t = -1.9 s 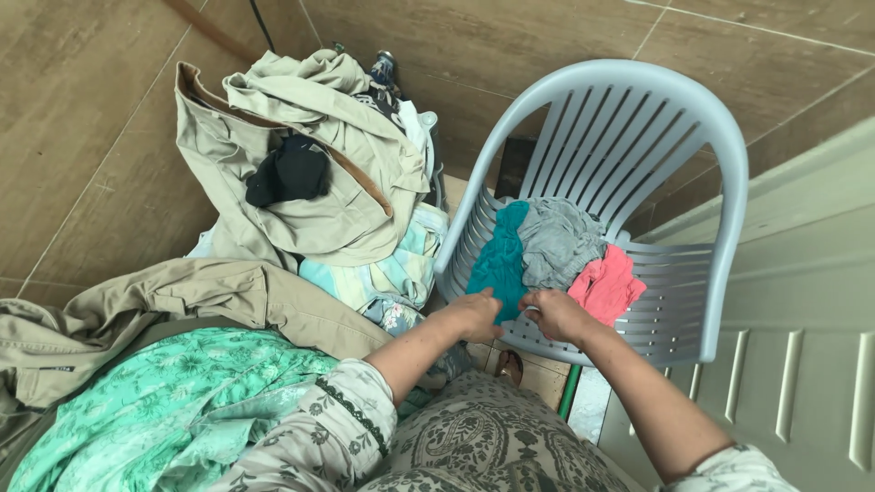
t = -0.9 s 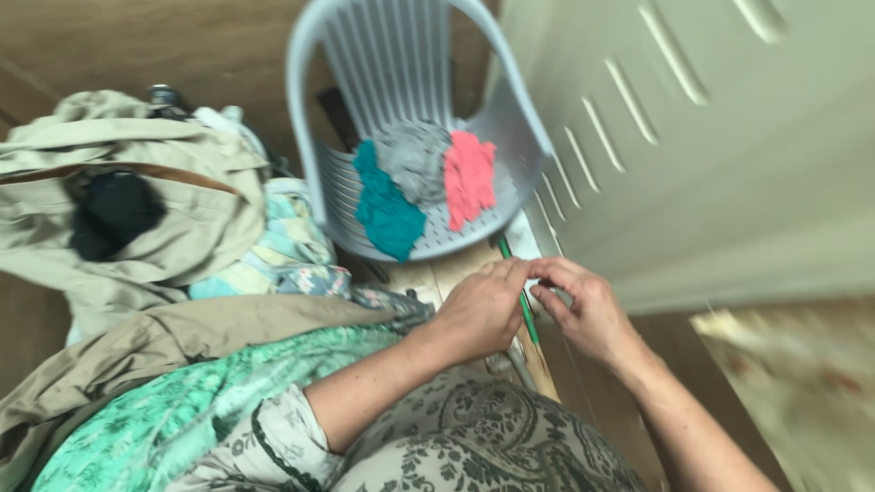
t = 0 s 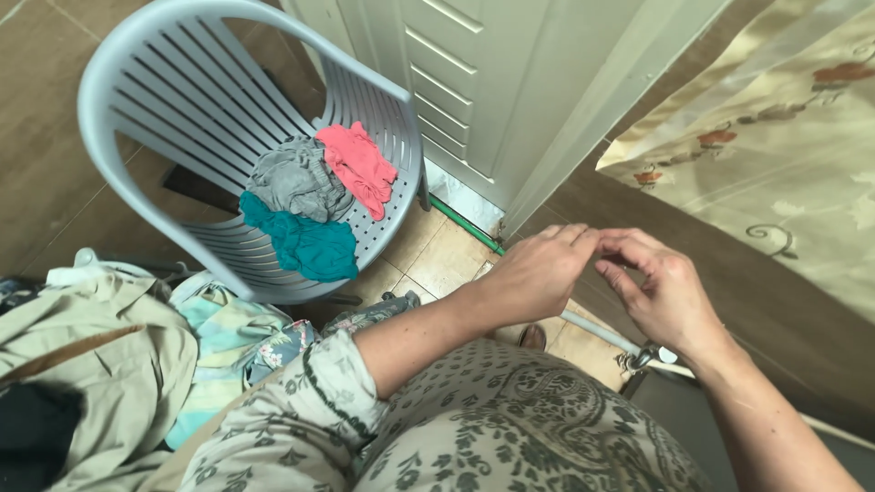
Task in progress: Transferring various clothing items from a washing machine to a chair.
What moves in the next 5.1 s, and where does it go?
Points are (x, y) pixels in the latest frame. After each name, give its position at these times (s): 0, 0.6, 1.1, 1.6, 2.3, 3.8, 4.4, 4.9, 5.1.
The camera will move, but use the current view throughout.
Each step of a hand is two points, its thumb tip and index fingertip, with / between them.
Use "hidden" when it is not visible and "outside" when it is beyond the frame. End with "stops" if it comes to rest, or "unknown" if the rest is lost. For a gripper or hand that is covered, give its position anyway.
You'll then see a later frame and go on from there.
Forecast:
left hand: (565, 270)/(590, 234) (586, 240)/(616, 214) (740, 372)/(789, 355) outside outside outside outside outside outside
right hand: (599, 268)/(594, 247) (623, 238)/(620, 218) (783, 388)/(786, 364) outside outside outside outside unknown

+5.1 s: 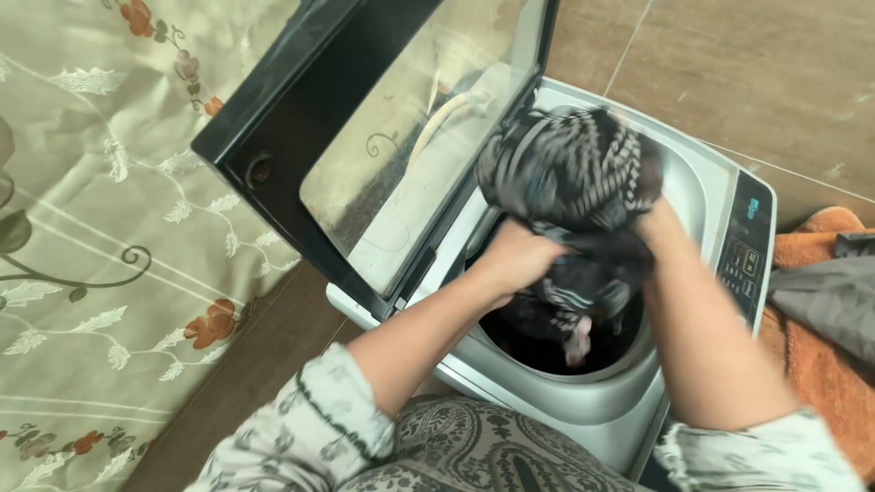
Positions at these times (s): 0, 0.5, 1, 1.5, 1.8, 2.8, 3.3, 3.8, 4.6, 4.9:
black and teal patterned cloth: (571, 205) (529, 186) (580, 226) (587, 264) (578, 269) (464, 305) (317, 480) outside outside outside
left hand: (589, 248)/(594, 226) (537, 206)/(531, 193) (601, 295)/(576, 249) (580, 235)/(578, 228) (556, 249)/(543, 238) (408, 329)/(402, 305) outside outside outside outside
right hand: (580, 143)/(571, 125) (568, 278)/(573, 285) (546, 204)/(554, 210) (610, 228)/(614, 233) (678, 247)/(686, 246) (489, 333)/(465, 311) outside outside outside outside

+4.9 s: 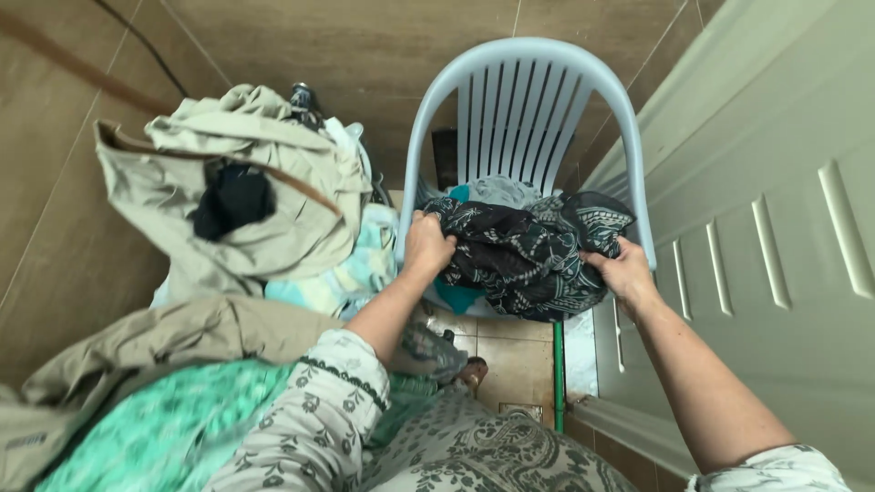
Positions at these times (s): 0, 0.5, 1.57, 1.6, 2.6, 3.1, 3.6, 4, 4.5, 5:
black and teal patterned cloth: (526, 253) (515, 236) (491, 199) stops
left hand: (455, 238)/(439, 224) (509, 259)/(492, 212) (632, 432)/(656, 387) (638, 445)/(661, 402) outside outside outside outside outside outside
right hand: (580, 256)/(583, 245) (529, 252)/(552, 216) (655, 434)/(672, 395) (662, 448)/(679, 409) outside outside outside outside outside outside

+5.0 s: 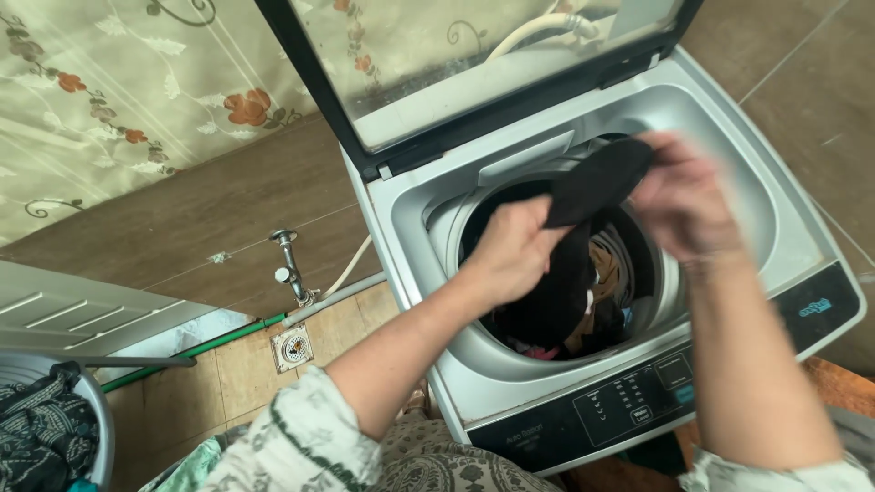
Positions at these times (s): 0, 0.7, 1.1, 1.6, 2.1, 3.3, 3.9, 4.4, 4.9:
plain black sheer cloth: (567, 232) (584, 276) (548, 253) (544, 204) (669, 173) (512, 145) (506, 193) (447, 292) (272, 342)
left hand: (570, 231)/(571, 237) (508, 224)/(521, 201) (554, 301)/(537, 213) (545, 183)/(558, 170) (579, 320)/(558, 265) (505, 139)/(489, 94) (450, 206)/(443, 165) (370, 294)/(375, 245) (112, 444)/(102, 396)
right hand: (623, 211)/(609, 178) (619, 187)/(624, 178) (577, 213)/(556, 201) (530, 317)/(523, 283) (746, 135)/(701, 117) (587, 265)/(593, 236) (584, 225)/(588, 209) (451, 285)/(426, 253) (211, 337)/(162, 323)

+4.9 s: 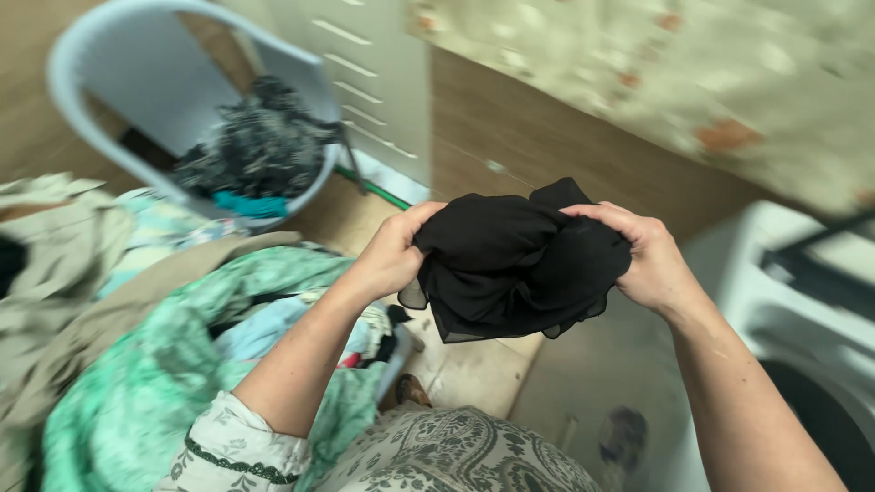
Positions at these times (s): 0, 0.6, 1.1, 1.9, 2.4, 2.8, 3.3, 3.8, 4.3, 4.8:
plain black sheer cloth: (517, 264) (351, 219) (300, 175) (307, 132) stops
brown trousers: outside outside outside outside outside outside outside outside outside (726, 476)
left hand: (431, 247)/(463, 213) (259, 242)/(249, 195) (221, 198)/(225, 170) (239, 142)/(209, 101) (269, 138)/(235, 99) (309, 184)/(288, 142) (369, 248)/(360, 196) (537, 331)/(564, 280) outside outside
right hand: (579, 257)/(565, 214) (353, 186)/(328, 167) (305, 135)/(281, 132) (256, 130)/(213, 107) (274, 136)/(235, 104) (320, 180)/(289, 146) (391, 244)/(363, 204) (554, 341)/(560, 297) outside (737, 482)/(725, 456)

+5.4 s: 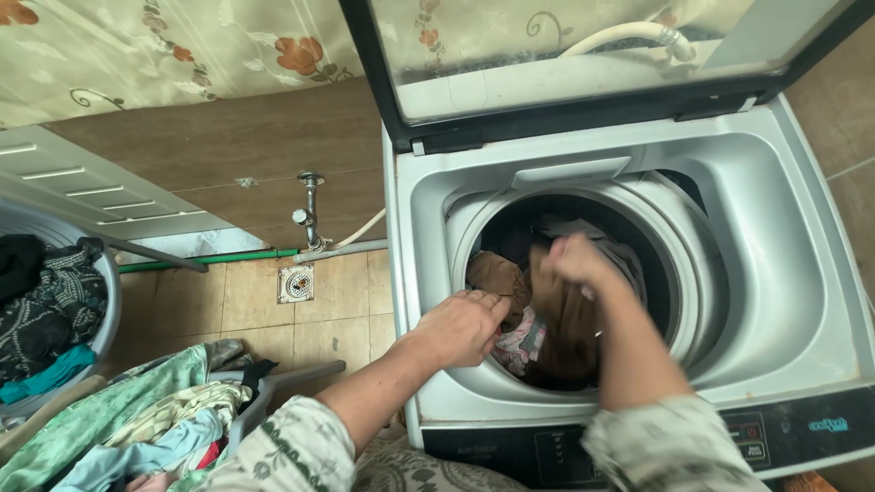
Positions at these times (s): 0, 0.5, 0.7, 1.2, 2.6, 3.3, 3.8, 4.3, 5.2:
brown trousers: (558, 307) (618, 228) (579, 285) (643, 244) (631, 279) (604, 278) (591, 206) (592, 281) (531, 281)
left hand: (487, 337)/(503, 300) (556, 297)/(542, 275) (573, 274)/(552, 266) (657, 266)/(618, 167) (521, 367)/(531, 276) (559, 218)/(640, 240) (477, 204)/(497, 211) (520, 279)/(526, 261) (553, 309)/(536, 293)
right hand: (545, 272)/(557, 269) (728, 166)/(705, 161) (643, 318)/(650, 292) (771, 233)/(716, 190) (710, 254)/(741, 243) (609, 381)/(610, 313) (752, 228)/(736, 225) (729, 223)/(706, 207) (557, 305)/(566, 252)

